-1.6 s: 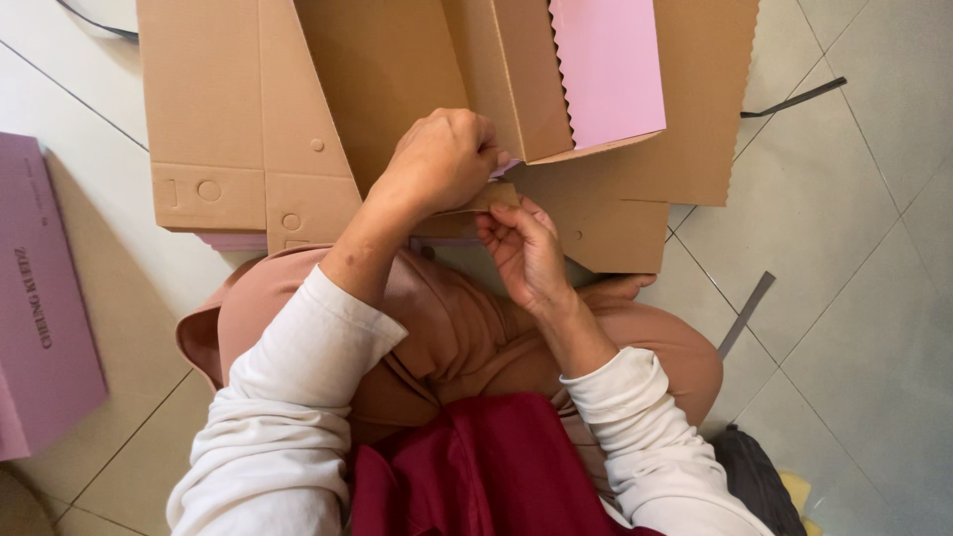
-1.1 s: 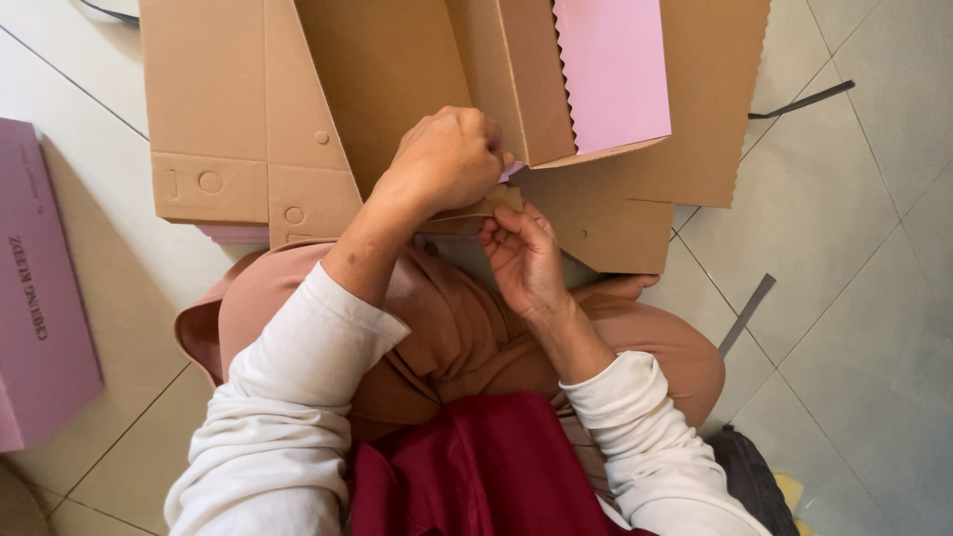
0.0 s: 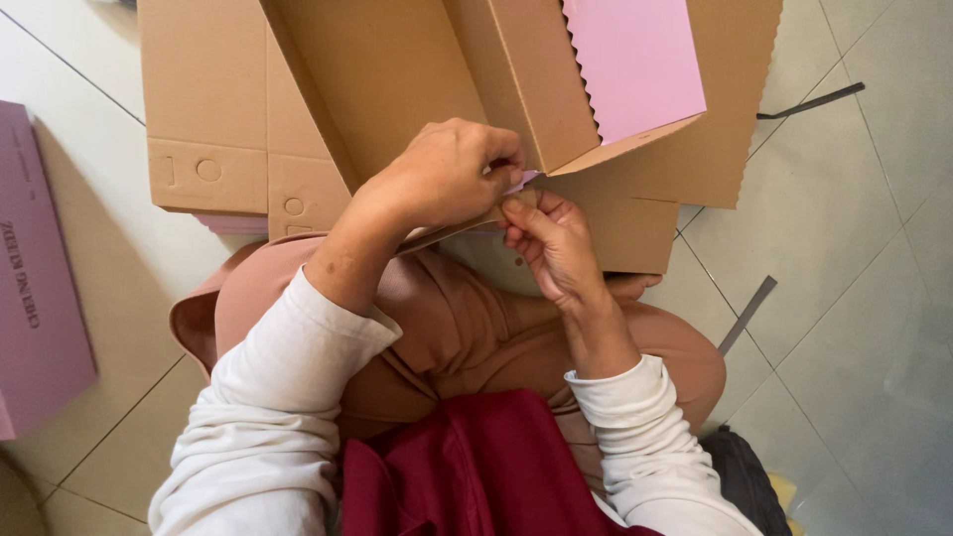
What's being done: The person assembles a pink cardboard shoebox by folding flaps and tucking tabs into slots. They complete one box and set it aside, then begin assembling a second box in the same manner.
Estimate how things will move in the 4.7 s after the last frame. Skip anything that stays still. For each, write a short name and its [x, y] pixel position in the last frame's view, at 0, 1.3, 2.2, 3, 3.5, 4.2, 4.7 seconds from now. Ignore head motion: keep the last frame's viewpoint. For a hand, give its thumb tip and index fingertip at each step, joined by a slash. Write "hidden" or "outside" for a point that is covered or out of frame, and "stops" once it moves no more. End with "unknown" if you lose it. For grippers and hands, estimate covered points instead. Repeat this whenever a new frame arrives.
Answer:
pink cardboard shoebox: [476, 89] [638, 137] [632, 123] [627, 118] [622, 108] [621, 103] [606, 96]
left hand: [514, 174]/[512, 170] [548, 191]/[553, 183] [532, 192]/[552, 178] [522, 170]/[522, 178] [532, 162]/[518, 171] [518, 161]/[514, 170] [517, 158]/[509, 176]
right hand: [517, 202]/[515, 207] [565, 201]/[558, 206] [545, 195]/[559, 192] [535, 188]/[548, 187] [537, 174]/[547, 172] [521, 199]/[546, 187] [528, 191]/[547, 200]

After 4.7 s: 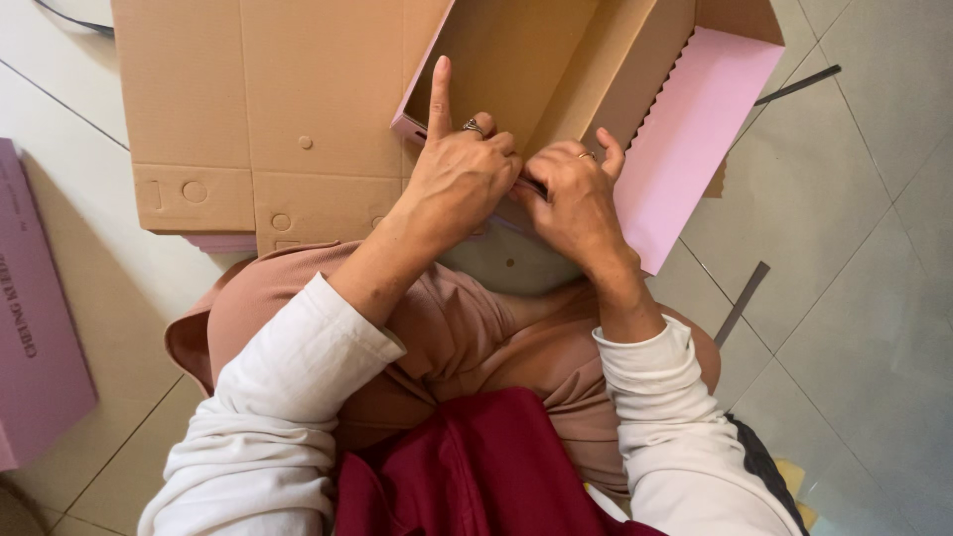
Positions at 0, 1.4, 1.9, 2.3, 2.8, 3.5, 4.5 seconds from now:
pink cardboard shoebox: [584, 89] [623, 16] [537, 3] [543, 19] [543, 23] [585, 54] [628, 76]
left hand: [500, 156]/[494, 175] [453, 46]/[439, 4] [402, 7]/[483, 49] [457, 55]/[438, 1] [492, 68]/[434, 23] [559, 154]/[555, 117] [452, 39]/outside
right hand: [513, 188]/[532, 195] [833, 157]/[760, 63] [529, 178]/[559, 75] [493, 188]/[517, 99] [468, 193]/[485, 110] [640, 181]/[718, 59] [705, 239]/[822, 85]

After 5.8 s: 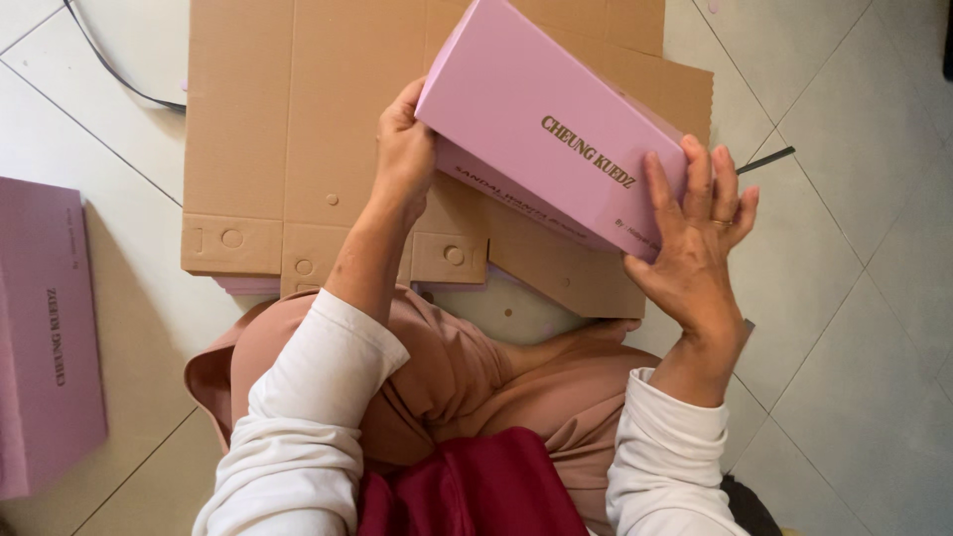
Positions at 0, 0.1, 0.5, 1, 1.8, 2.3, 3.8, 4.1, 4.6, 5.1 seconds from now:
pink cardboard shoebox: [554, 137] [557, 131] [572, 121] [581, 121] [573, 115] [553, 137] [538, 140] [487, 125] [508, 103] [532, 99]
left hand: [439, 93]/[451, 69] [399, 77]/[429, 60] [461, 84]/[420, 57] [466, 93]/[433, 63] [420, 63]/[437, 100] [403, 63]/[409, 129] [391, 60]/[373, 35] [313, 92]/[302, 83] [435, 153]/[455, 108] [496, 215]/[505, 128]
right hand: [627, 264]/[646, 162] [627, 249]/[636, 161] [604, 235]/[619, 165] [639, 225]/[772, 157] [721, 164]/[693, 148] [756, 186]/[660, 178] [727, 202]/[642, 190] [699, 199]/[651, 154] [539, 234]/[612, 150] [533, 210]/[665, 149]

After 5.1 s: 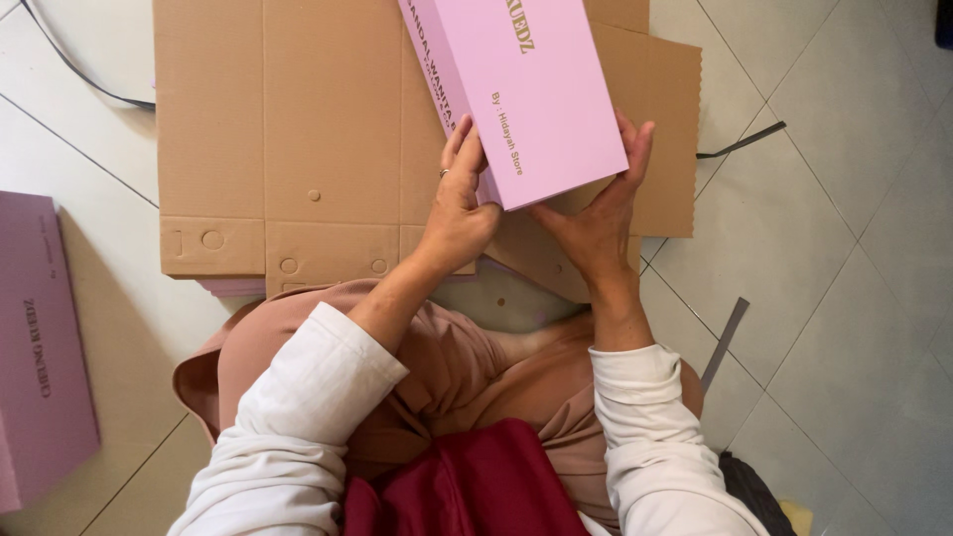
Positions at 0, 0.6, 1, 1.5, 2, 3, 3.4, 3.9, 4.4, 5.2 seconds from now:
pink cardboard shoebox: [514, 82] [563, 83] [557, 81] [618, 73] [602, 78] [479, 98] [439, 88] [448, 81] [492, 66] [562, 93]
left hand: [483, 203]/[488, 113] [518, 208]/[513, 196] [517, 195]/[516, 188] [509, 194]/[498, 190] [521, 211]/[527, 175] [446, 247]/[423, 83] [446, 211]/[363, 73] [435, 174]/[391, 92] [488, 213]/[455, 125] [426, 101]/[425, 83]
right hand: [520, 196]/[651, 129] [590, 173]/[724, 117] [579, 190]/[704, 130] [715, 167]/[742, 139] [679, 170]/[719, 142] [526, 205]/[626, 163] [498, 218]/[572, 169] [515, 221]/[572, 159] [527, 190]/[575, 141] [637, 211]/[691, 121]

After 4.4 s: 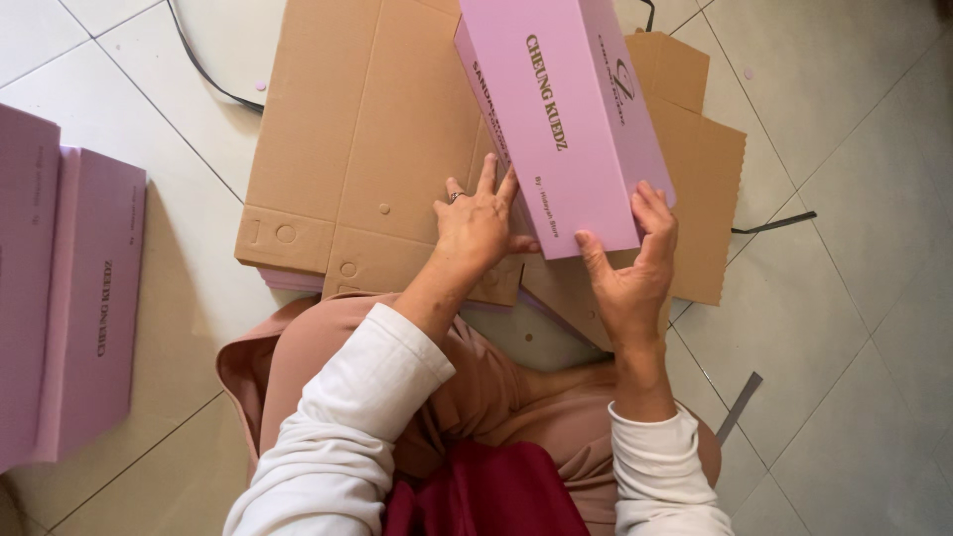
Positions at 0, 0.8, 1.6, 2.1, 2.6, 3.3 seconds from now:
pink cardboard shoebox: [563, 119] [622, 154] [656, 165] [650, 170] [615, 161] [603, 127]
left hand: [529, 248]/[512, 164] [498, 139]/[498, 124] [501, 190]/[506, 148] [501, 188]/[525, 109] [491, 107]/[509, 121] [514, 145]/[485, 96]
right hand: [579, 234]/[632, 197] [671, 270]/[734, 197] [697, 264]/[819, 198] [705, 280]/[813, 201] [625, 255]/[718, 218] [609, 249]/[663, 205]

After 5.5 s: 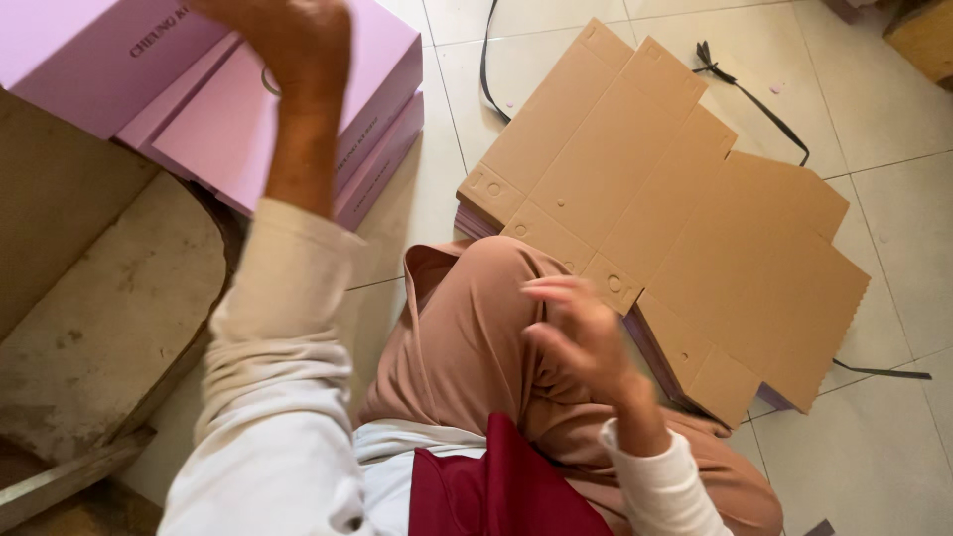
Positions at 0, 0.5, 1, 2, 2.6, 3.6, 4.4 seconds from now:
flat brown and pink shoebox blank: [663, 223] [663, 223] [663, 223] [646, 234] [639, 243] stops
right hand: [539, 334]/[541, 293] [451, 425]/[432, 397] [576, 326]/[593, 285] [620, 311]/[617, 297] [638, 291]/[636, 300] [604, 302]/[665, 272] [636, 380]/[673, 304]

